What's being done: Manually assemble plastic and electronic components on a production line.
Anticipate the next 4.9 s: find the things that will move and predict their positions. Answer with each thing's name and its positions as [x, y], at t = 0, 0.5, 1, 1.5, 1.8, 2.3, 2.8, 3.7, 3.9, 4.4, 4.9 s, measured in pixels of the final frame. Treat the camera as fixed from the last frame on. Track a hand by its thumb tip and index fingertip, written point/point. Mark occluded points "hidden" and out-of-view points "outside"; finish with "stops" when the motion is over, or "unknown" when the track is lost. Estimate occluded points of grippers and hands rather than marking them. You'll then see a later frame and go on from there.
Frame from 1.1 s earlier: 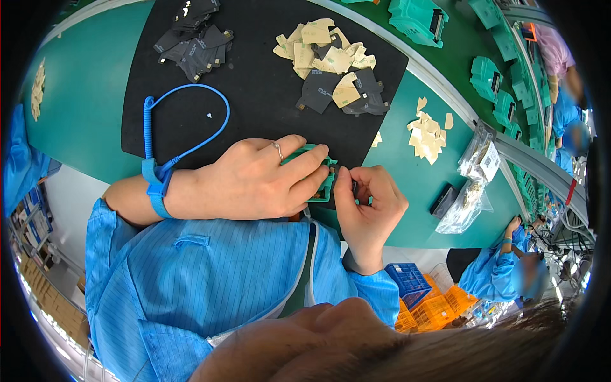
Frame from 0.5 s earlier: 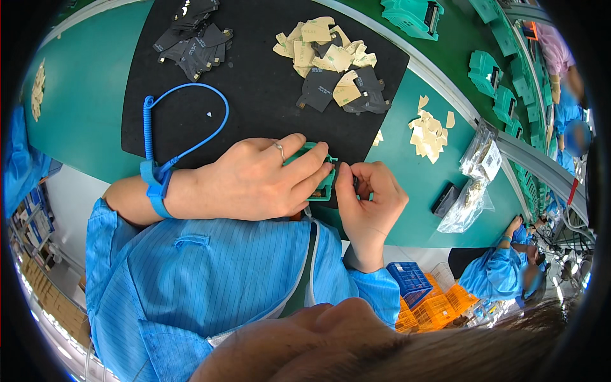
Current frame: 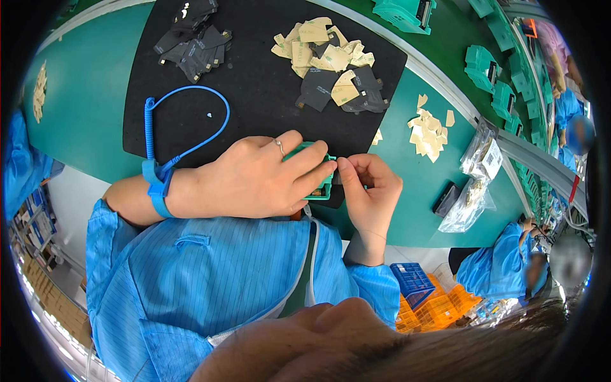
green plastic housing: [313, 172] [309, 182] [303, 182] [303, 183] [303, 183] [305, 187] [306, 187] [303, 188] [304, 190] [298, 186] outside
black adhesive antenna film: [338, 176] [317, 186] [308, 186] [308, 186] [307, 186] [310, 193] [313, 195] [311, 190] [311, 192] [304, 186] hidden
left hand: [298, 195]/[325, 164] [295, 205]/[301, 174] [293, 208]/[295, 175] [293, 209]/[295, 175] [292, 209]/[295, 177] [293, 208]/[300, 187] [295, 210]/[303, 183] [294, 211]/[298, 180] [294, 211]/[297, 182] [283, 199]/[300, 176] unknown
right hand: [340, 160]/[344, 165] [329, 176]/[340, 159] [318, 177]/[338, 182] [318, 176]/[339, 183] [317, 175]/[337, 183] [318, 192]/[337, 202] [324, 195]/[336, 203] [323, 181]/[340, 187] [322, 181]/[338, 186] [301, 214]/[314, 162] outside

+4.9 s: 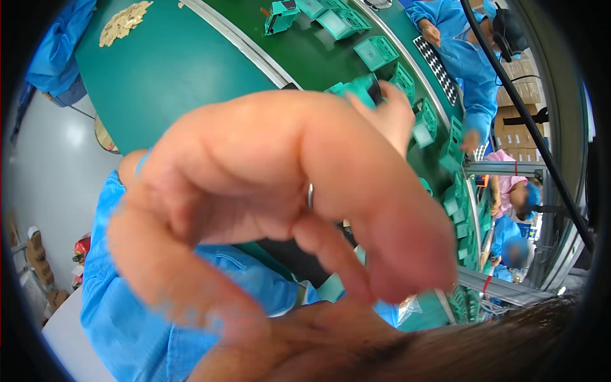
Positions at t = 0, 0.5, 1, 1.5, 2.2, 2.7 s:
green plastic housing: hidden hidden [439, 228] [444, 208] [316, 252] [313, 246]
left hand: [240, 326]/[284, 302] [387, 251]/[270, 289] [212, 336]/[232, 334] unknown
right hand: [344, 99]/[375, 86] [328, 75]/[365, 63] [435, 230]/[437, 229] [430, 224]/[435, 220] [348, 223]/[357, 218] [355, 227]/[361, 225]

